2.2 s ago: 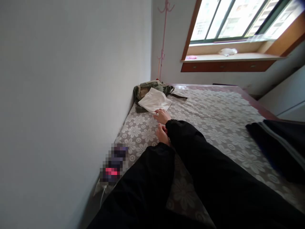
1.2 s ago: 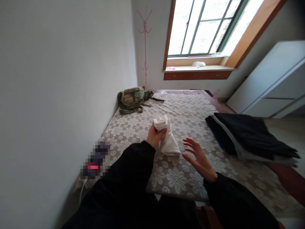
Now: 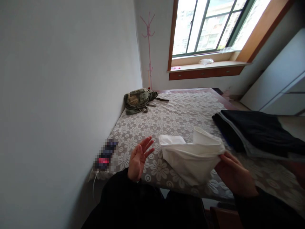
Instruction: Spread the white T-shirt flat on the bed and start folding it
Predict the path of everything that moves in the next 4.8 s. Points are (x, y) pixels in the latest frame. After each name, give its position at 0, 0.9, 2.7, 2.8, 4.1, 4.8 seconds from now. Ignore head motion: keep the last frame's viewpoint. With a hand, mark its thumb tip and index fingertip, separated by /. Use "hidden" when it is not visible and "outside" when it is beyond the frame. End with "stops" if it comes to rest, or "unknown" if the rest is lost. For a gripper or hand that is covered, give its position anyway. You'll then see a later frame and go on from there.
white T-shirt with dark print: (193, 157) (171, 165) (170, 136) (172, 117) (174, 156) (175, 155)
left hand: (142, 146)/(149, 139) (146, 152)/(149, 152) (137, 101)/(134, 104) (133, 82)/(131, 86) (143, 127)/(142, 125) (141, 117)/(141, 116)
right hand: (219, 155)/(215, 153) (193, 164)/(191, 155) (221, 104)/(225, 106) (236, 76)/(236, 78) (206, 132)/(208, 129) (210, 128)/(209, 128)

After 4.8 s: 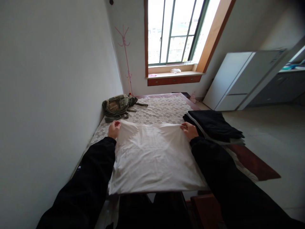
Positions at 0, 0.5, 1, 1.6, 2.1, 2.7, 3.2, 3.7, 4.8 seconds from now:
white T-shirt with dark print: (155, 156) (155, 166) (156, 166) (155, 165) (156, 166) (155, 166) (155, 167) (154, 152) (154, 153)
left hand: (120, 124)/(121, 123) (115, 152)/(116, 153) (121, 135)/(120, 135) (127, 133)/(124, 132) (126, 134)/(128, 132) (124, 135)/(129, 132) (123, 134)/(128, 131) (127, 117)/(127, 113) (110, 201)/(108, 199)
right hand: (181, 127)/(180, 127) (198, 153)/(196, 156) (178, 132)/(179, 132) (177, 131)/(176, 128) (179, 133)/(173, 128) (180, 133)/(171, 128) (179, 132)/(172, 125) (171, 115)/(168, 106) (199, 200)/(196, 197)

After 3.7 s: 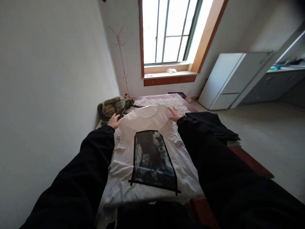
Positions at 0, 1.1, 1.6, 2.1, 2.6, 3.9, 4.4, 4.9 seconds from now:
white T-shirt with dark print: (152, 156) (153, 158) (154, 168) stops
left hand: (125, 121)/(124, 117) (108, 213)/(106, 210) outside outside/(123, 224) outside (122, 129)/(120, 131) (128, 125)/(126, 126) (128, 126)/(127, 124)
right hand: (168, 118)/(166, 108) (199, 204)/(196, 201) (217, 210)/(211, 215) (201, 223)/(198, 222) unknown

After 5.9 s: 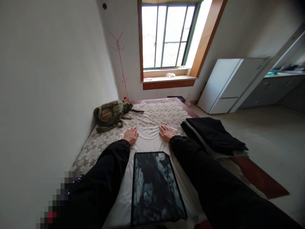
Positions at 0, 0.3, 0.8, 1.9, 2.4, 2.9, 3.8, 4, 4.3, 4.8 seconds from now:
white T-shirt with dark print: (155, 183) (155, 183) (155, 182) (156, 185) (156, 186) (157, 187) (163, 179) (164, 177) (164, 179) (162, 180)
left hand: (137, 134)/(138, 129) (136, 137)/(138, 134) (135, 150)/(134, 149) (110, 181)/(111, 174) (108, 180)/(109, 177) (137, 177)/(139, 175) (171, 144)/(166, 144) unknown
right hand: (160, 132)/(159, 128) (163, 135)/(159, 131) (169, 144)/(167, 145) (195, 170)/(192, 164) (195, 168)/(193, 168) (188, 152)/(181, 150) (179, 136)/(173, 135) (178, 136)/(173, 135) (177, 135)/(177, 136) (179, 137)/(178, 136)

